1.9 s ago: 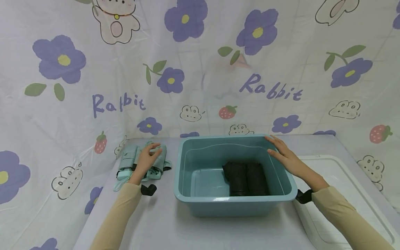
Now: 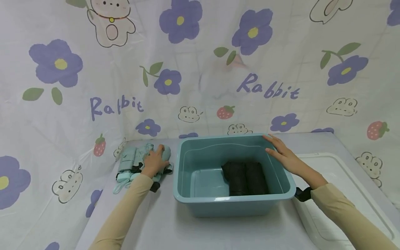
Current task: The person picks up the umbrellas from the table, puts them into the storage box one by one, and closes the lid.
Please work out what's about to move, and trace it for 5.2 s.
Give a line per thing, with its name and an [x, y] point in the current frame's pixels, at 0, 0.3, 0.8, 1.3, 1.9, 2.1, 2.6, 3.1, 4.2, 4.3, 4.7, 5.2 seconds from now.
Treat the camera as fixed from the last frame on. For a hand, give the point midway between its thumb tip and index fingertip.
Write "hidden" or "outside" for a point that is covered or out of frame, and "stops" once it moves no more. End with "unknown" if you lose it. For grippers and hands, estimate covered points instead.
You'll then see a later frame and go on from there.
light blue folded umbrella: [161, 160] [162, 159] [162, 156] [163, 153] [163, 151] [165, 149] [170, 145] [180, 145] [206, 156] [208, 158] [215, 163] [217, 172]
left hand: [173, 152] [174, 148] [173, 145] [172, 142] [172, 137] [172, 135] [176, 131] [186, 130] [213, 141] [215, 142] [221, 148] [225, 156]

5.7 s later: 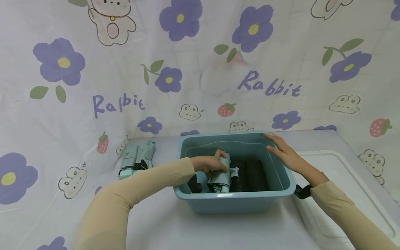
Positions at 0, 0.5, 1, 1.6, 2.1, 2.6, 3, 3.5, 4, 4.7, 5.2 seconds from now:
left hand: [228, 160] [226, 165] [227, 165] [226, 153] [223, 149] [218, 145] [207, 136] [189, 130] [179, 139] [163, 153] [157, 154]

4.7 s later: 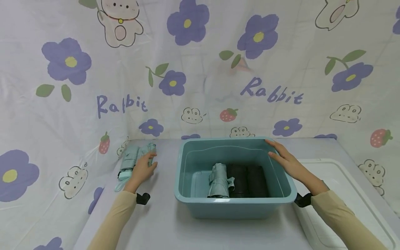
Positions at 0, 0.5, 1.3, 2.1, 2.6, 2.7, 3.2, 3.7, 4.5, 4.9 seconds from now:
loosely folded light blue umbrella: [144, 158] [144, 158] [146, 162] [151, 163] [155, 163] [155, 163] [159, 162] [162, 162] [166, 160] [169, 156]
left hand: [164, 155] [158, 156] [162, 152] [163, 154] [166, 153] [167, 153] [168, 153] [171, 153] [174, 149] [176, 147]

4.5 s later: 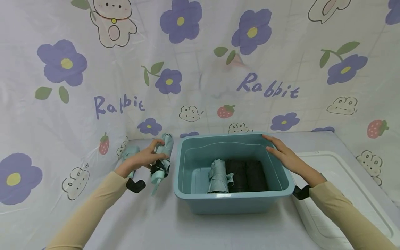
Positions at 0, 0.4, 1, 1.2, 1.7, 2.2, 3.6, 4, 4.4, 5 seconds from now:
loosely folded light blue umbrella: [162, 157] [164, 153] [169, 147] [172, 146] [181, 146] [192, 149] [207, 165] [208, 171] [206, 172] [208, 175]
left hand: [172, 148] [174, 145] [177, 139] [179, 138] [188, 138] [198, 140] [214, 155] [215, 161] [213, 163] [214, 168]

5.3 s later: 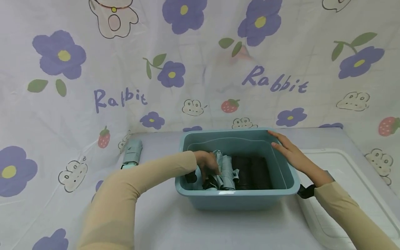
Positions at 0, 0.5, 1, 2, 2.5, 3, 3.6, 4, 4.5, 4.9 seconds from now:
left hand: [219, 166] [220, 167] [220, 154] [218, 144] [207, 137] [192, 133] [174, 138] [168, 145] [158, 148] [152, 152]

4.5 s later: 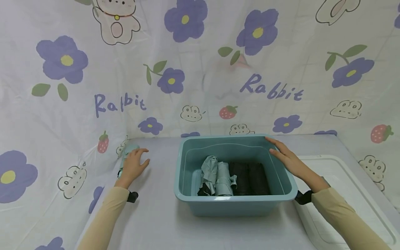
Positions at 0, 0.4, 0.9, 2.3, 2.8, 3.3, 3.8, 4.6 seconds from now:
light blue folded umbrella: [127, 160] [127, 160] [129, 160] [133, 165] [136, 166] [142, 164] [150, 160] [163, 155]
left hand: [157, 153] [150, 156] [146, 156] [148, 156] [151, 155] [155, 153] [162, 150] [172, 145]

